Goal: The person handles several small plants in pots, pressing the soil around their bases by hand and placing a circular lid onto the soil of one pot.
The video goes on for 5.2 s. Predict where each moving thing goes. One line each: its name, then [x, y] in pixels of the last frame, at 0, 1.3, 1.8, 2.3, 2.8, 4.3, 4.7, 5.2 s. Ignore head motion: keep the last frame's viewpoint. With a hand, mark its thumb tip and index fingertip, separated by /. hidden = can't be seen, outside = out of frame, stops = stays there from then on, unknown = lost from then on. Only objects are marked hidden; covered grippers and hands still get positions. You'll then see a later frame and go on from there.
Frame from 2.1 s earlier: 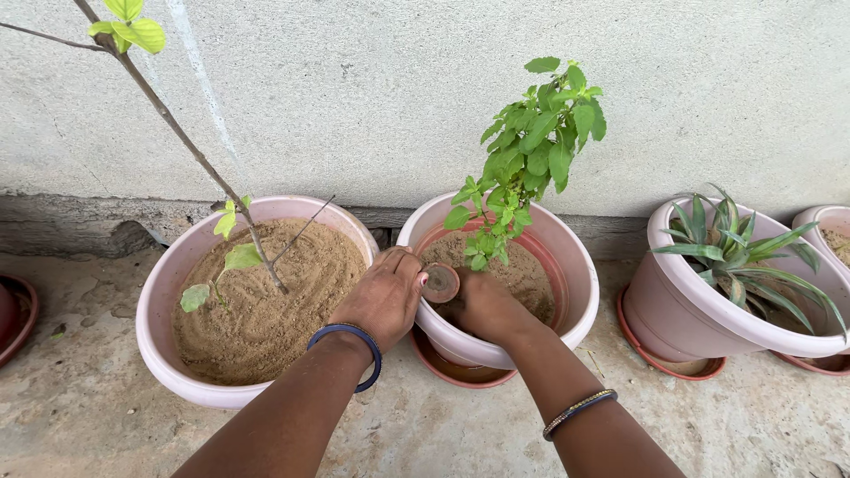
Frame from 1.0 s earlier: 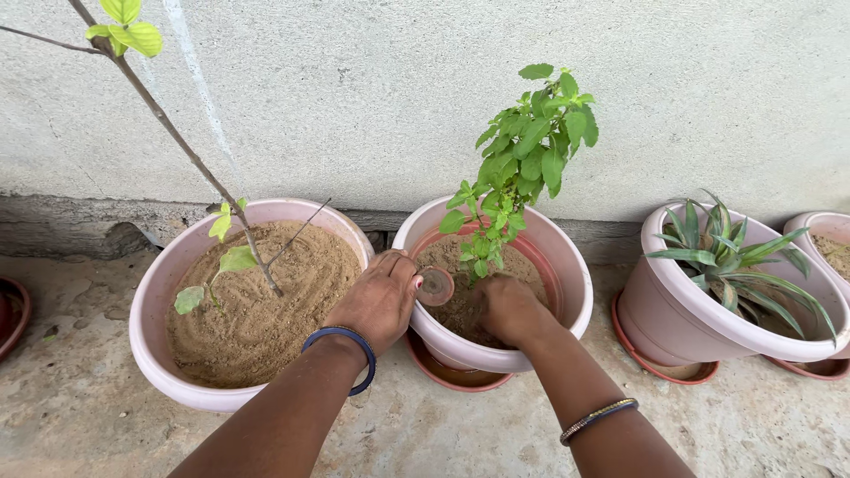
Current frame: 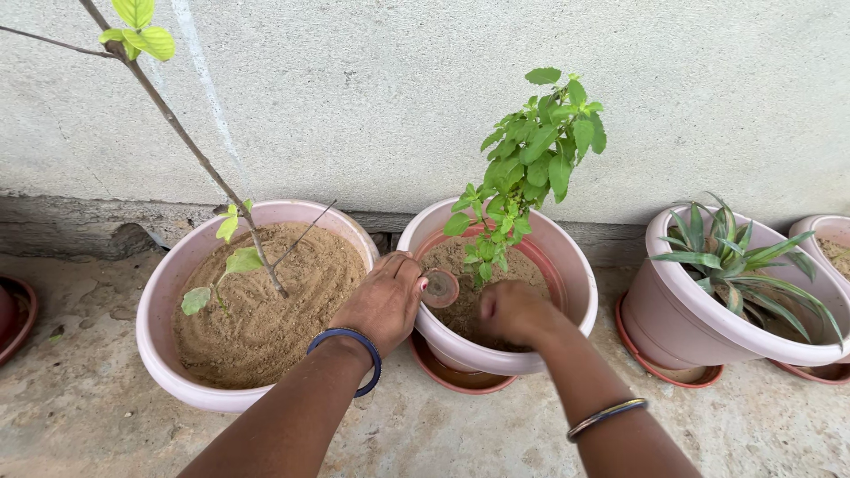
right hand: [492, 324]/[493, 319] [491, 299]/[490, 280] [510, 315]/[511, 291] [492, 307]/[498, 283] [496, 322]/[499, 305] [474, 314]/[471, 310] [478, 314]/[480, 310] [509, 300]/[507, 295]

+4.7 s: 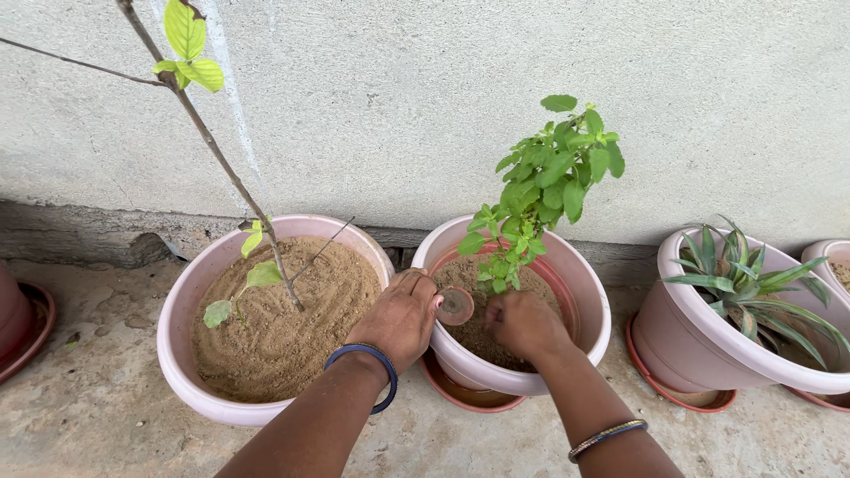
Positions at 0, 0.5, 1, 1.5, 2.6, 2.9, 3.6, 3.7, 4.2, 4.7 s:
right hand: [492, 330]/[495, 327] [523, 316]/[521, 311] [528, 321]/[514, 324] [510, 300]/[507, 273] [438, 305]/[445, 272] [439, 318]/[433, 297] [542, 313]/[525, 307] [533, 325]/[516, 315] [502, 332]/[500, 331] [496, 334]/[486, 331]

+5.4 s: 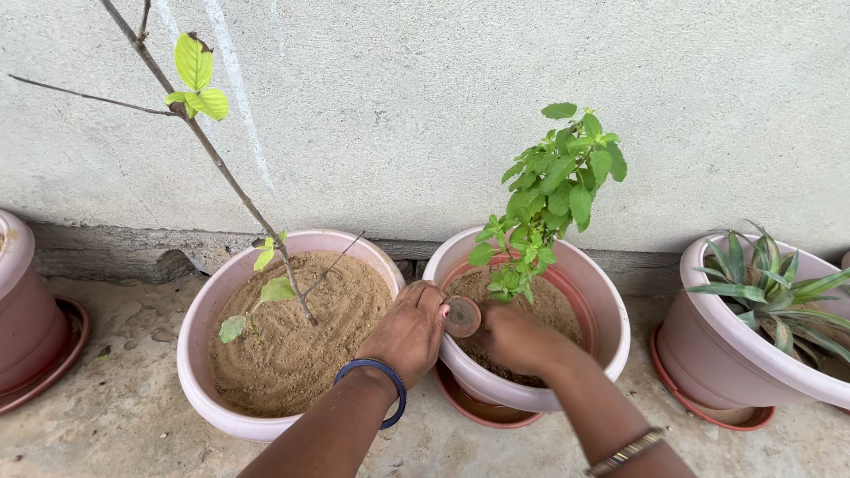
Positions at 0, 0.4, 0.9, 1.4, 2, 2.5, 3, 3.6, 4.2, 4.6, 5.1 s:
right hand: [473, 339]/[468, 317] [447, 316]/[450, 307] [557, 310]/[540, 306] [553, 315]/[556, 309] [532, 327]/[532, 321] [547, 315]/[540, 316] [525, 337]/[517, 333] [515, 336]/[515, 335] [484, 362]/[484, 369] [558, 313]/[550, 300] [534, 336]/[519, 331]

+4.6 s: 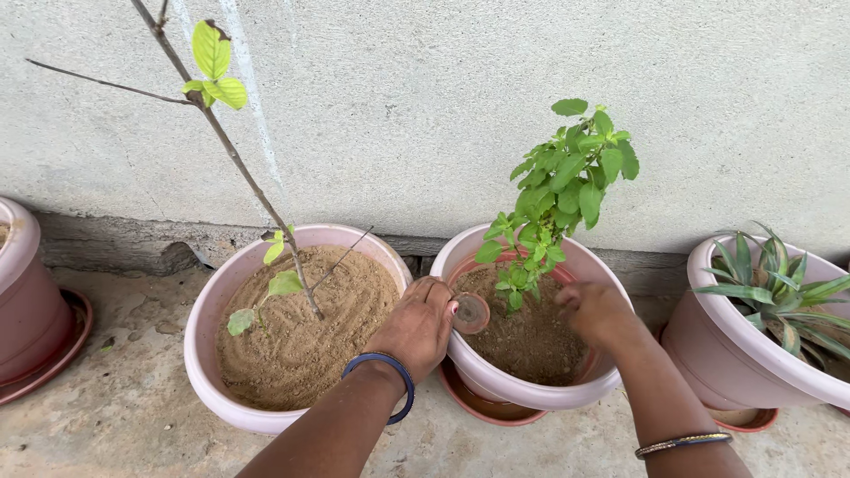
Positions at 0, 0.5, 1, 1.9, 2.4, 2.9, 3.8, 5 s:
left hand: [452, 304]/[448, 297] [452, 304]/[448, 298] [453, 305]/[447, 296] [453, 305]/[447, 297] [450, 307]/[447, 301] [449, 306]/[446, 294] [464, 294]/[467, 281] [482, 304]/[482, 293]
right hand: [565, 312]/[557, 300] [541, 335]/[525, 330] [509, 337]/[511, 337] [525, 355]/[527, 354] [607, 327]/[606, 330] [533, 328]/[526, 326] [551, 321]/[566, 333] [538, 330]/[546, 319]

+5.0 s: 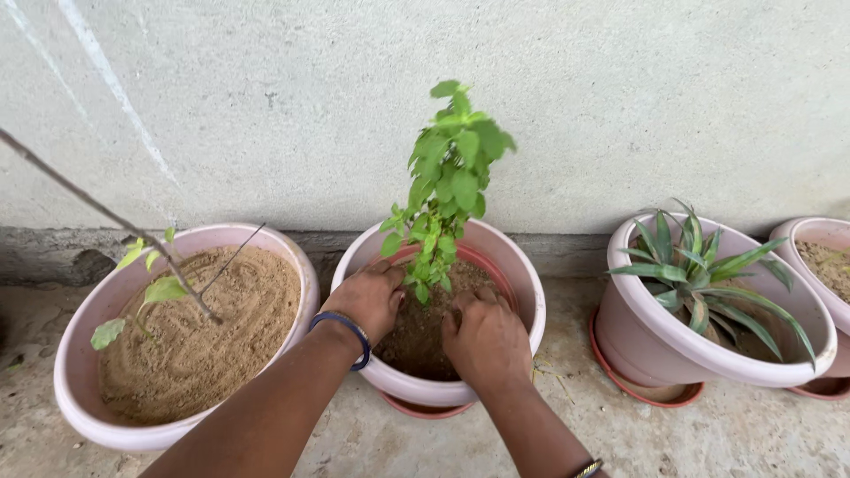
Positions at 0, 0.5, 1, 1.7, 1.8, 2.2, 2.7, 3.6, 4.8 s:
left hand: [399, 296]/[401, 285] [432, 307]/[429, 303] [644, 338]/[663, 310] [634, 340]/[632, 335] [642, 341]/[633, 333] [669, 340]/[680, 305] [671, 292]/[683, 234] [673, 304]/[678, 252] [666, 301]/[664, 254]
right hand: [449, 320]/[460, 309] [557, 285]/[554, 273] [698, 320]/[703, 323] [681, 324]/[681, 301] [676, 323]/[682, 301] [676, 323]/[676, 312] [671, 321]/[679, 294] [667, 339]/[673, 307] [669, 343]/[660, 331]

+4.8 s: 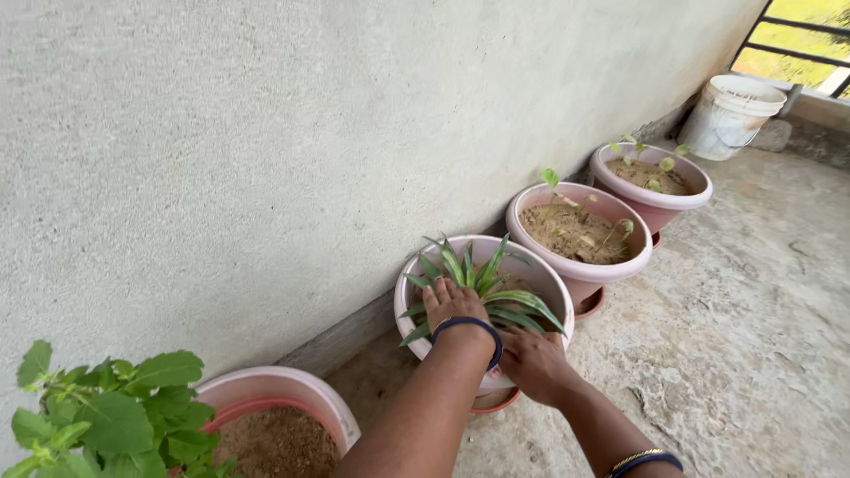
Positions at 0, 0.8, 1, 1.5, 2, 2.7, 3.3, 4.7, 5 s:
left hand: [480, 322]/[460, 283] [488, 322]/[478, 279] [484, 323]/[477, 300] [486, 374]/[457, 338] [452, 342]/[442, 321] [468, 339]/[459, 333] [483, 291]/[475, 280] [477, 304]/[455, 287] [477, 303]/[457, 286]
right hand: [499, 356]/[490, 347] [496, 356]/[506, 335] [498, 353]/[499, 331] [500, 348]/[508, 353] [520, 339]/[511, 329] [512, 327]/[516, 312] [520, 295]/[522, 262] [507, 266]/[499, 294] [500, 291]/[514, 311]

